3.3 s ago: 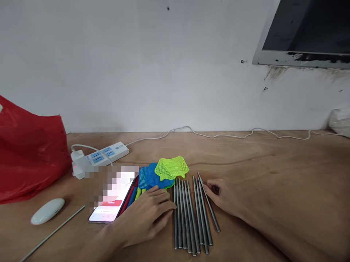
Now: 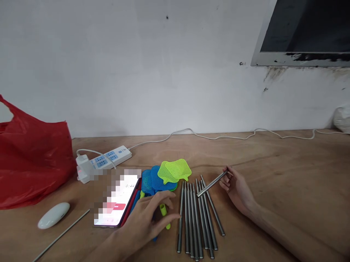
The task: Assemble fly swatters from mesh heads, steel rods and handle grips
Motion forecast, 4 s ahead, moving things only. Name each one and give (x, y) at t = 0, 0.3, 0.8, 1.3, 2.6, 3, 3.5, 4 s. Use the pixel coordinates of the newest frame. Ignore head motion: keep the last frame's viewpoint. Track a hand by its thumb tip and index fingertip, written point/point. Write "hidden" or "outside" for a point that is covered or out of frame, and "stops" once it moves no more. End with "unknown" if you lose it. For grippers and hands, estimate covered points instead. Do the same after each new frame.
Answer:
steel rod: (212, 183) (212, 182) (211, 184) (198, 190) (200, 187) (199, 197) (223, 182) (227, 182)
lime handle grip: (164, 213) (163, 218) (177, 215) (168, 210) (171, 208) (172, 212) (230, 226) (253, 225)
lime mesh swatter head: (171, 172) (171, 172) (171, 172) (171, 172) (171, 172) (171, 172) (171, 172) (164, 182)
left hand: (179, 215)/(175, 198) (181, 216)/(187, 198) (186, 222)/(188, 225) (179, 211)/(181, 212) (179, 208)/(175, 220) (182, 213)/(181, 222) (168, 193)/(169, 181) (162, 194)/(165, 187)
right hand: (225, 165)/(224, 172) (226, 165)/(225, 171) (225, 167)/(223, 172) (217, 172)/(213, 175) (218, 175)/(211, 180) (205, 194)/(199, 195) (221, 167)/(220, 180) (220, 167)/(221, 181)

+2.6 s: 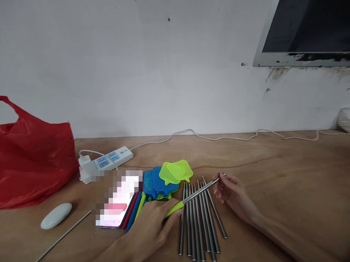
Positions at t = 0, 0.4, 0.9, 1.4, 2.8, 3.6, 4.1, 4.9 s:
steel rod: (202, 189) (202, 199) (226, 184) (229, 184) (227, 188) (215, 200) (208, 212) (209, 206)
lime handle grip: (173, 210) (174, 215) (233, 229) (257, 228) (259, 231) (254, 232) (246, 238) (248, 229)
lime mesh swatter head: (172, 173) (172, 173) (172, 173) (166, 184) (168, 180) (163, 179) (166, 183) (166, 180)
left hand: (181, 210)/(177, 222) (184, 215)/(183, 224) (170, 195)/(171, 182) (163, 196)/(167, 189) (167, 191)/(165, 175) (164, 182)/(155, 167) (166, 185)/(159, 173) (168, 188)/(156, 165)
right hand: (220, 176)/(213, 182) (207, 196)/(201, 197) (224, 169)/(222, 181) (222, 169)/(224, 183) (217, 172)/(222, 188) (207, 197)/(201, 194) (209, 214)/(197, 209) (207, 210)/(201, 201)

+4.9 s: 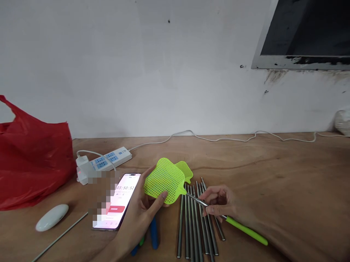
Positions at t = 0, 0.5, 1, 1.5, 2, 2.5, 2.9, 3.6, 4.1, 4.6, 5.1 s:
steel rod: (207, 207) (209, 207) (211, 211) (223, 201) (223, 194) (222, 188) (222, 183) stops
lime handle grip: (247, 231) (247, 233) (248, 237) (252, 238) hidden hidden hidden hidden hidden (251, 221) (251, 221)
lime mesh swatter head: (165, 181) (167, 182) (172, 185) (192, 160) (206, 164) stops
steel rod: (218, 225) (218, 225) (218, 225) (218, 225) (218, 225) (218, 225) (218, 225) (215, 211) (218, 211) (216, 191) (209, 189)
blue handle grip: (154, 231) (154, 231) (154, 231) (154, 231) (154, 231) (154, 231) (154, 231) (154, 231) (160, 229) (176, 215) (178, 215)
left hand: (166, 189)/(155, 165) (170, 195)/(155, 170) (175, 200)/(158, 172) (168, 192)/(169, 189) (166, 196)/(168, 203) (158, 189)/(157, 194) (156, 187)/(150, 198) (158, 210)/(151, 220) (162, 213)/(154, 230) (181, 217)/(172, 223) (181, 218)/(176, 217)
right hand: (205, 211)/(199, 202) (206, 212)/(200, 203) (205, 216)/(200, 205) (210, 185)/(208, 184) (222, 186)/(214, 180) (211, 197)/(207, 190) (212, 200)/(206, 194) (212, 197)/(207, 194) (213, 198)/(208, 194) (214, 178)/(214, 168) (217, 176)/(212, 183)

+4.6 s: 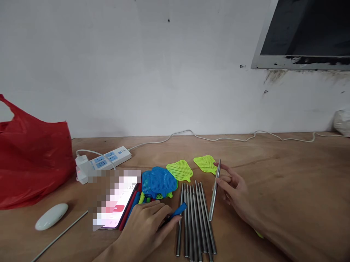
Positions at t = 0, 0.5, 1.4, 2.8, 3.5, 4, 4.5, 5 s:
steel rod: (215, 191) (208, 188) (205, 202) (216, 182) (207, 180) (207, 185) (203, 207) (200, 211)
blue handle grip: (175, 214) (176, 214) (181, 222) (237, 228) (235, 212) (237, 217) (238, 229) (238, 232)
blue mesh swatter head: (164, 180) (164, 180) (164, 180) (163, 180) (162, 184) (165, 187) (164, 186) (161, 182)
left hand: (180, 216)/(171, 222) (180, 217)/(175, 216) (183, 223)/(176, 228) (157, 193)/(163, 191) (164, 189)/(159, 177) (162, 186)/(164, 182) (163, 189)/(156, 173) (158, 184)/(153, 170)
right hand: (214, 177)/(213, 167) (217, 175)/(211, 182) (201, 201)/(205, 200) (213, 187)/(209, 174) (208, 183)/(200, 177) (209, 188)/(201, 180) (204, 213)/(200, 203) (205, 221)/(200, 211)

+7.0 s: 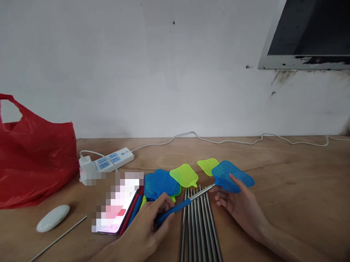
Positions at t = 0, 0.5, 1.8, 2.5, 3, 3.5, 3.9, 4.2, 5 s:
steel rod: (201, 193) (198, 197) (211, 202) (228, 188) stops
blue handle grip: (172, 211) (170, 215) (188, 236) (273, 239) (280, 248) stops
blue mesh swatter head: (232, 176) (236, 175) (242, 170) (214, 169) stops
green handle grip: (147, 236) (147, 236) (147, 236) (147, 236) (147, 236) (147, 236) (147, 236) (146, 238) (155, 225)
left hand: (175, 216)/(176, 214) (178, 216)/(186, 200) (187, 217)/(190, 200) (163, 194)/(163, 201) (157, 197)/(144, 210) (157, 206)/(141, 214) (158, 213)/(149, 217) (157, 209)/(146, 215) (161, 208)/(151, 220)
right hand: (226, 174)/(215, 184) (219, 184)/(210, 188) (221, 189)/(213, 197) (227, 185)/(231, 193) (212, 187)/(218, 195) (210, 202)/(219, 213) (210, 203)/(221, 217) stops

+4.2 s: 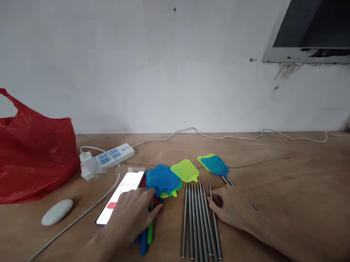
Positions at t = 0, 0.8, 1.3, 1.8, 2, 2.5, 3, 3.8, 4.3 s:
steel rod: (215, 221) (216, 221) (221, 221) (221, 221) (221, 221) (218, 197) (224, 179) (211, 212) (191, 188)
green handle grip: (150, 231) (158, 219) (169, 217) (180, 224) stops
lime handle grip: (139, 222) (139, 222) (139, 222) (139, 222) (139, 219) (158, 209) (169, 212) (179, 224) (172, 203)
left hand: (159, 203)/(148, 208) (163, 201)/(153, 213) (168, 196)/(156, 210) (143, 191)/(134, 202) (141, 199)/(134, 203) (163, 197)/(161, 202) (176, 210)/(176, 210) (186, 225)/(185, 231) (176, 204)/(176, 209)
right hand: (209, 197)/(221, 210) (211, 197)/(221, 209) (213, 196)/(222, 207) (212, 196)/(222, 207) (213, 196)/(222, 207) (214, 177)/(226, 190) (226, 171)/(223, 171) (201, 220)/(199, 213) (206, 176)/(202, 173)

